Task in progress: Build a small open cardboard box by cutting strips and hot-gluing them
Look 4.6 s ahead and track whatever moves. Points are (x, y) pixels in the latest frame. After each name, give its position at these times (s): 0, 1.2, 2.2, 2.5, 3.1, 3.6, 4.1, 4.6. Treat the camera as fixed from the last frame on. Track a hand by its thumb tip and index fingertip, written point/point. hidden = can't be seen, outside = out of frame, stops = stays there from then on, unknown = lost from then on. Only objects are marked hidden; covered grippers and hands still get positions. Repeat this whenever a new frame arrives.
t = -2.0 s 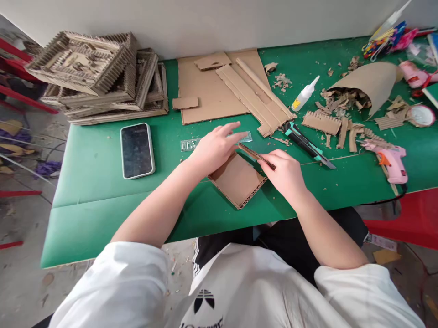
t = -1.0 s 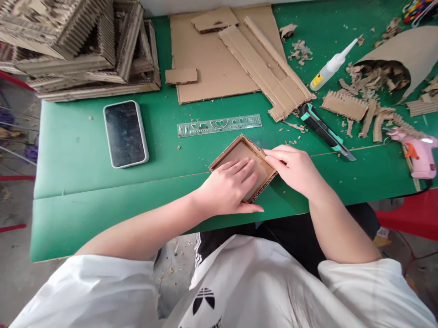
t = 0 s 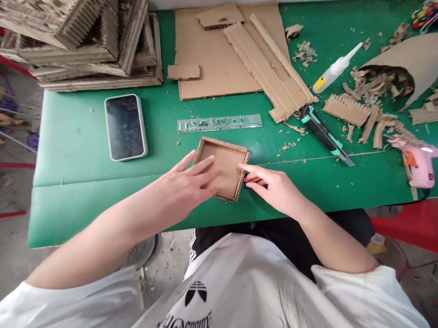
small open cardboard box: (220, 169) (232, 155) (234, 154) stops
left hand: (194, 191)/(215, 194) (227, 187)/(229, 185) (220, 180)/(220, 178) (220, 180)/(220, 177) (220, 180)/(221, 176) (212, 182)/(220, 162) (215, 180)/(223, 170) (217, 180)/(221, 173)
right hand: (249, 182)/(237, 166) (264, 164)/(253, 164) (262, 169)/(248, 167) (262, 169)/(245, 167) (261, 170)/(246, 166) (256, 170)/(246, 167) (254, 172)/(249, 171) (255, 172)/(250, 172)

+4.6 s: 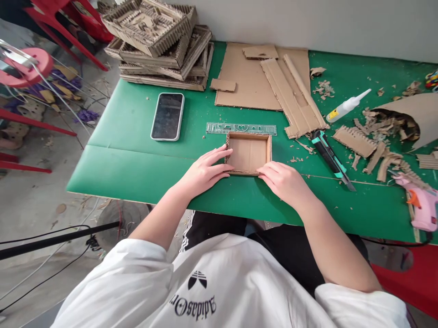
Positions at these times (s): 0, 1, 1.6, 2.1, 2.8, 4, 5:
right hand: (262, 175)/(258, 174) (272, 176)/(267, 166) (267, 175)/(264, 173) (267, 174)/(263, 173) (267, 173)/(265, 174) (271, 171)/(264, 173) (267, 175)/(262, 171)

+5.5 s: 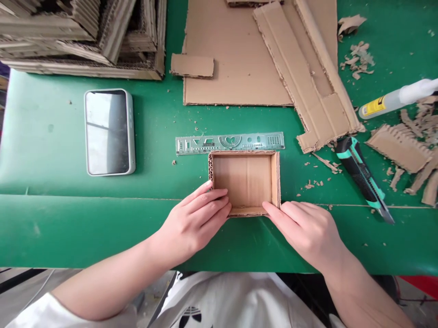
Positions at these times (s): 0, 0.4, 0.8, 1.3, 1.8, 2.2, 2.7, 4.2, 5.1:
small open cardboard box: (244, 183) (244, 181) (246, 183) (274, 292) (287, 312) hidden (232, 275) (287, 198) (282, 195)
short cardboard strip: (246, 213) (246, 210) (246, 208) (283, 243) (283, 229) (331, 147) (295, 158) stops
left hand: (225, 213)/(231, 210) (229, 214)/(233, 210) (231, 226)/(235, 208) unknown
right hand: (276, 209)/(267, 206) (274, 209)/(268, 205) (272, 214)/(273, 212) (353, 321)/(366, 293) unknown

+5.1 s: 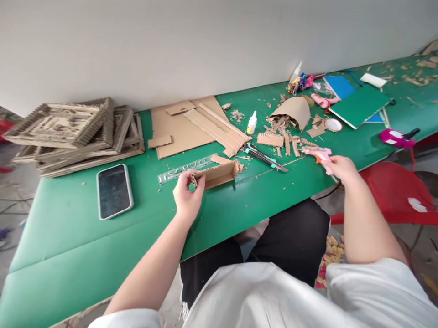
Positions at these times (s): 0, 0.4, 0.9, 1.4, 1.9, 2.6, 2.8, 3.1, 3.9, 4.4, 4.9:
small open cardboard box: (216, 175) (216, 175) (214, 176) (214, 176) (214, 175) (214, 175) (214, 175) (212, 175) (195, 172) (151, 166) (174, 167)
pink hot glue gun with orange trigger: (322, 158) (319, 162) (233, 214) (232, 211) (231, 212) (232, 212) (235, 211) (235, 199) (303, 153) (319, 159) (316, 160)
left hand: (202, 177)/(198, 174) (203, 182)/(201, 178) (204, 185)/(201, 182) (204, 185)/(200, 182) (204, 185)/(201, 183) (204, 186)/(200, 183) (204, 186)/(200, 182) (202, 183)/(198, 179) (183, 171)/(174, 172) (140, 173)/(142, 166) (153, 169)/(146, 167)
right hand: (321, 161)/(324, 165) (315, 179)/(314, 174) (233, 226)/(232, 222) (229, 226)/(229, 228) (227, 226)/(235, 236) (227, 226)/(234, 238) (228, 224)/(234, 237) (234, 218)/(230, 217) (301, 171)/(303, 161) (320, 169)/(322, 170) (322, 166)/(326, 172)

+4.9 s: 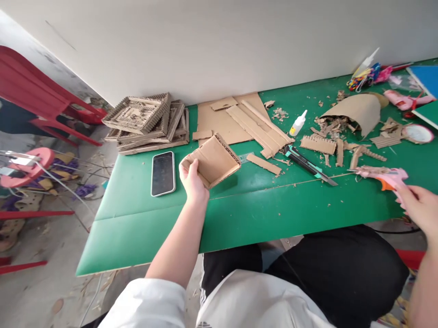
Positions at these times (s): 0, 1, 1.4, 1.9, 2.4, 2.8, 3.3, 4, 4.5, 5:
small open cardboard box: (214, 161) (223, 167) (238, 142) (238, 129) (248, 143) (259, 158) (252, 156) (245, 149) (243, 145) (242, 149)
short cardboard strip: (264, 164) (258, 139) (224, 124) hidden (304, 81) (273, 99) (242, 118) (229, 128) (229, 127) (225, 107)
left hand: (197, 160)/(191, 157) (206, 160)/(200, 153) (221, 144)/(221, 120) (219, 133)/(215, 114) (227, 136)/(223, 111) (242, 143)/(231, 111) (237, 147)/(233, 110) (232, 153)/(230, 110) (225, 148)/(246, 122) (226, 135)/(224, 113)
right hand: (392, 186)/(398, 196) (263, 142)/(261, 143) (269, 126)/(248, 123) (289, 120)/(330, 57) (298, 114)/(300, 94) (284, 120)/(275, 107) (277, 135)/(259, 122) (276, 143)/(259, 116) (272, 142)/(252, 114) (267, 139)/(254, 99)

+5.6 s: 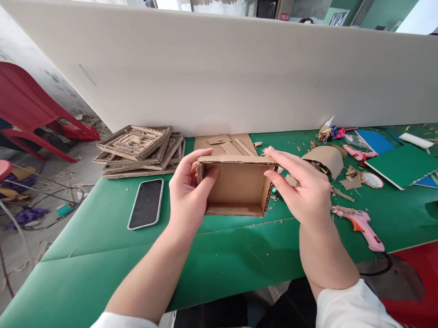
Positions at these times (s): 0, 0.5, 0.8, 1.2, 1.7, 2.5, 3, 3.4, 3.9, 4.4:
small open cardboard box: (237, 187) (237, 186) (237, 185) (235, 185) (232, 180) (244, 222) (244, 216) (244, 205) (238, 192) (245, 197)
short cardboard strip: (237, 159) (237, 159) (237, 159) (235, 157) (232, 154) (252, 230) (251, 225) (248, 210) (242, 191) (245, 199)
left hand: (216, 170)/(211, 153) (217, 172)/(210, 148) (219, 173)/(212, 150) (221, 169)/(213, 154) (217, 166)/(209, 150) (191, 237)/(212, 238) (213, 237)/(213, 219) (225, 225)/(174, 247) (214, 201)/(187, 195) (229, 200)/(246, 190)
right hand: (269, 172)/(265, 150) (275, 166)/(264, 153) (274, 164)/(262, 156) (267, 164)/(255, 154) (258, 163)/(251, 148) (296, 207)/(293, 186) (291, 201)/(287, 183) (287, 194)/(284, 176) (278, 182)/(274, 163) (262, 210)/(250, 187)

